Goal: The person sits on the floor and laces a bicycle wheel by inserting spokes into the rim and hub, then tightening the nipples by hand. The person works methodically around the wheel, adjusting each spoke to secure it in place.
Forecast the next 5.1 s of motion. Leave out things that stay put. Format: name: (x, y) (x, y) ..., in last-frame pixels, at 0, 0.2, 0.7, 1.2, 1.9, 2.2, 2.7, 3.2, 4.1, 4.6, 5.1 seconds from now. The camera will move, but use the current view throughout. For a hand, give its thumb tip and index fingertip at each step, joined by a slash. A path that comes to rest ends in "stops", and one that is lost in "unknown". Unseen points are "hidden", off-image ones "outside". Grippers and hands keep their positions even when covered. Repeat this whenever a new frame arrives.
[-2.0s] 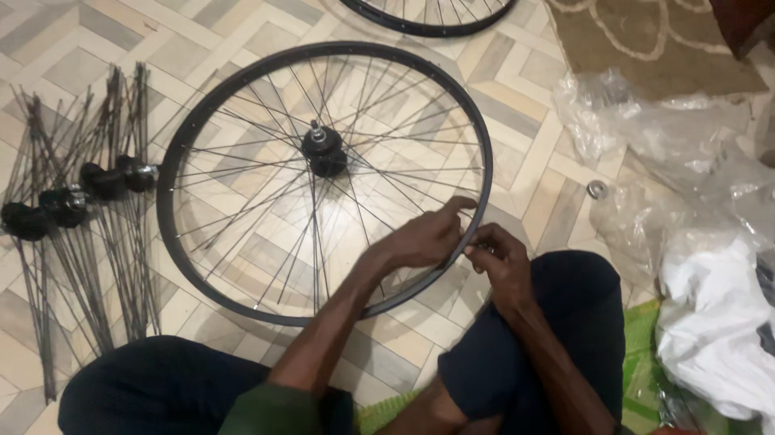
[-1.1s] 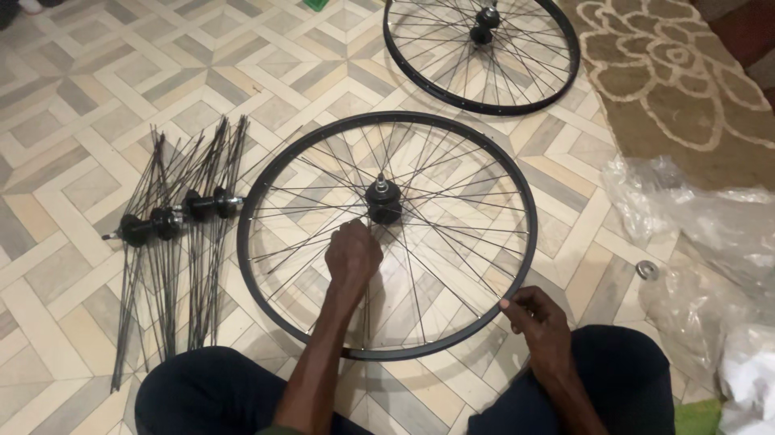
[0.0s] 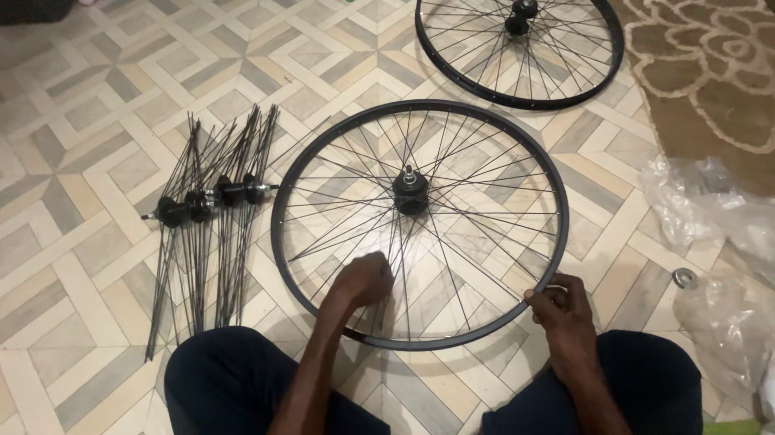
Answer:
black spoked bicycle wheel: (417, 214) (415, 212) (416, 212) (418, 213) (413, 216) (409, 216) (406, 217) (398, 216) stops
left hand: (389, 267)/(385, 272) (383, 294)/(379, 284) (395, 284)/(388, 278) (410, 322)/(403, 319) (470, 302)/(462, 296) (482, 307)/(452, 290) (501, 322)/(496, 316) (524, 293)/(520, 290) (509, 292)/(516, 279) (506, 285)/(512, 281) (510, 288)/(510, 282)
right hand: (528, 295)/(545, 283) (526, 293)/(540, 281) (525, 290)/(538, 280) (533, 289)/(545, 277) (530, 294)/(542, 282) (529, 296)/(542, 284) (544, 294)/(541, 284) (555, 293)/(562, 298) (547, 307)/(543, 297) (526, 311)/(533, 307) (525, 308)/(534, 303)

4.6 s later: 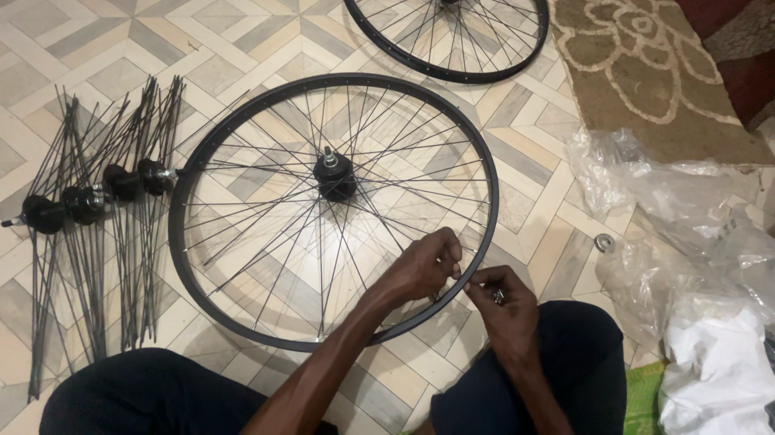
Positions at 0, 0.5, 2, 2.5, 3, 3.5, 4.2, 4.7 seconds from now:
left hand: (448, 264)/(454, 259) (452, 265)/(451, 260) (464, 262)/(475, 238) (461, 268)/(474, 239) (463, 269)/(468, 237) (439, 321)/(441, 267) (468, 261)/(461, 266) (454, 274)/(454, 280)
right hand: (468, 286)/(474, 282) (467, 284)/(474, 278) (468, 287)/(472, 277) (467, 287)/(472, 279) (466, 285)/(471, 280) (473, 287)/(468, 276) (493, 277)/(502, 273) (475, 289)/(476, 280)

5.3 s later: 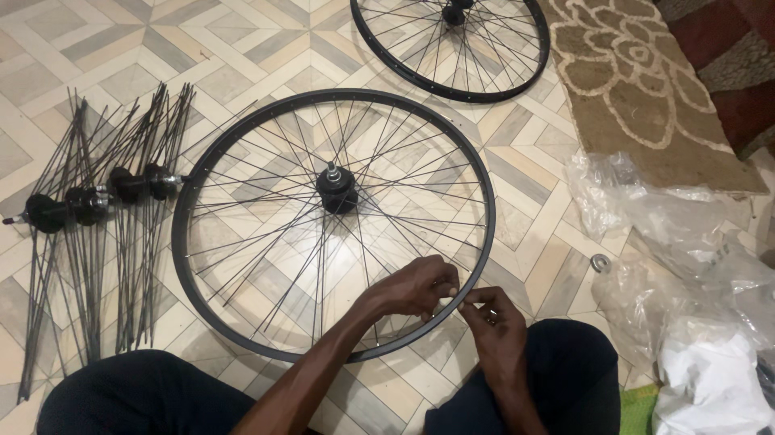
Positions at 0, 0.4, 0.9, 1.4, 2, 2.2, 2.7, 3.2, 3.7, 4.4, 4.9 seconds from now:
left hand: (456, 286)/(447, 298) (455, 290)/(448, 295) (459, 287)/(464, 272) (453, 287)/(463, 266) (452, 285)/(463, 262) (458, 289)/(464, 259) (455, 290)/(466, 256) (455, 292)/(467, 257) (452, 267)/(451, 244) (342, 234)/(329, 226) (384, 244)/(394, 244)
right hand: (464, 307)/(468, 303) (462, 307)/(470, 299) (457, 307)/(465, 295) (464, 302)/(465, 297) (462, 306)/(466, 303) (460, 307)/(466, 300) (466, 314)/(467, 301) (468, 317)/(467, 301) (465, 300)/(467, 298) (462, 288)/(468, 287) (468, 277)/(474, 270)

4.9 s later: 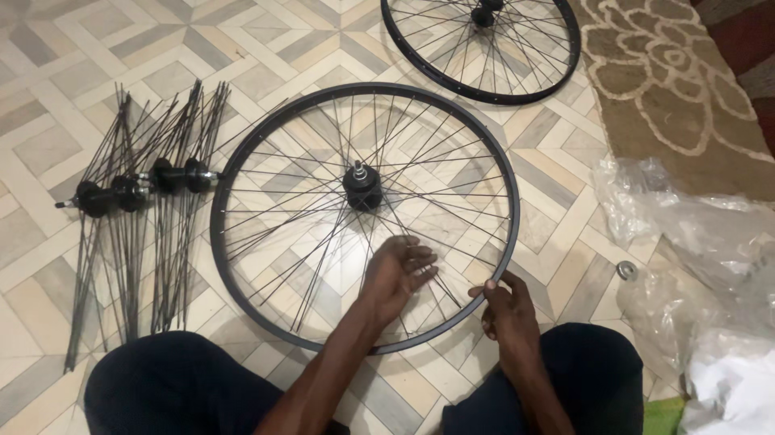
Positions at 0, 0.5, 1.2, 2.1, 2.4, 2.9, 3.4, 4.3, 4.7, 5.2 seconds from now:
left hand: (405, 242)/(415, 243) (454, 297)/(438, 299) (413, 231)/(394, 227) (447, 291)/(434, 284) (459, 277)/(442, 273) (464, 274)/(431, 268) (466, 298)/(474, 288) (475, 283)/(478, 286) stops
right hand: (489, 279)/(495, 272) (488, 285)/(494, 276) (490, 282)/(495, 274) (492, 281)/(494, 270) (491, 281)/(492, 270) (494, 280)/(492, 271) (503, 288)/(489, 272) (511, 301)/(511, 292) (513, 304)/(506, 293) (502, 299)/(499, 290)

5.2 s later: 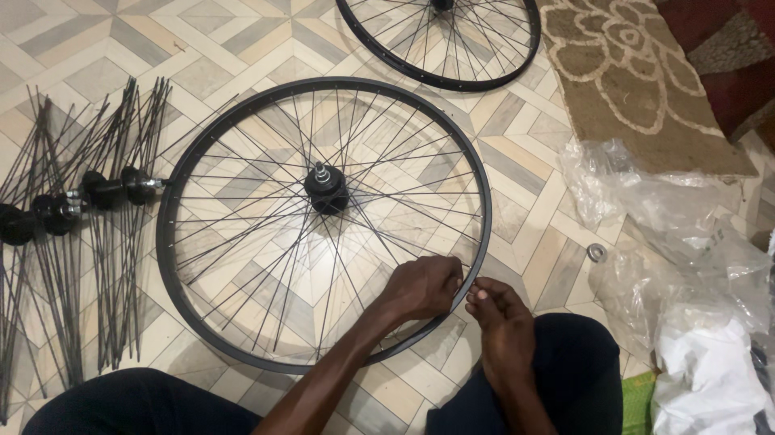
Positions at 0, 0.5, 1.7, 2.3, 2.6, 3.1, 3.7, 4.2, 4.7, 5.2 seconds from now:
left hand: (455, 282)/(453, 283) (452, 284)/(454, 285) (453, 287)/(454, 289) (446, 290)/(454, 291) (450, 287)/(454, 288) (444, 287)/(450, 291) (463, 275)/(466, 264) (457, 281)/(472, 248) (447, 281)/(470, 255) (466, 279)/(470, 256)
right hand: (479, 291)/(476, 282) (478, 297)/(478, 286) (463, 306)/(468, 303) (464, 306)/(470, 302) (462, 304)/(463, 300) (462, 302)/(463, 301) (467, 300)/(474, 282) (469, 300)/(473, 290) (470, 301)/(474, 291) (470, 294)/(472, 288)

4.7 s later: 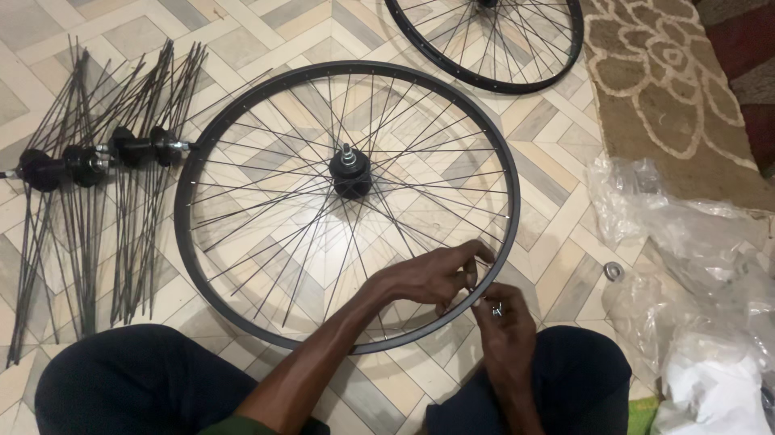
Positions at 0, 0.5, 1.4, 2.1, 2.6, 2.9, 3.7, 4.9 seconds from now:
handful of silver spoke nipples: (496, 311) (498, 309) (497, 311) (499, 291) (501, 277) hidden hidden hidden
left hand: (459, 281)/(484, 258) (478, 281)/(484, 259) (475, 283)/(484, 252) (463, 286)/(477, 253) (462, 317)/(459, 265) (473, 298)/(464, 284) (468, 273)/(478, 266) (466, 286)/(463, 279)
right hand: (478, 304)/(483, 295) (479, 297)/(481, 292) (478, 304)/(483, 295) (485, 291)/(478, 296) (508, 278)/(506, 258) (515, 287)/(511, 279) (485, 295)/(491, 291) (471, 302)/(479, 300)

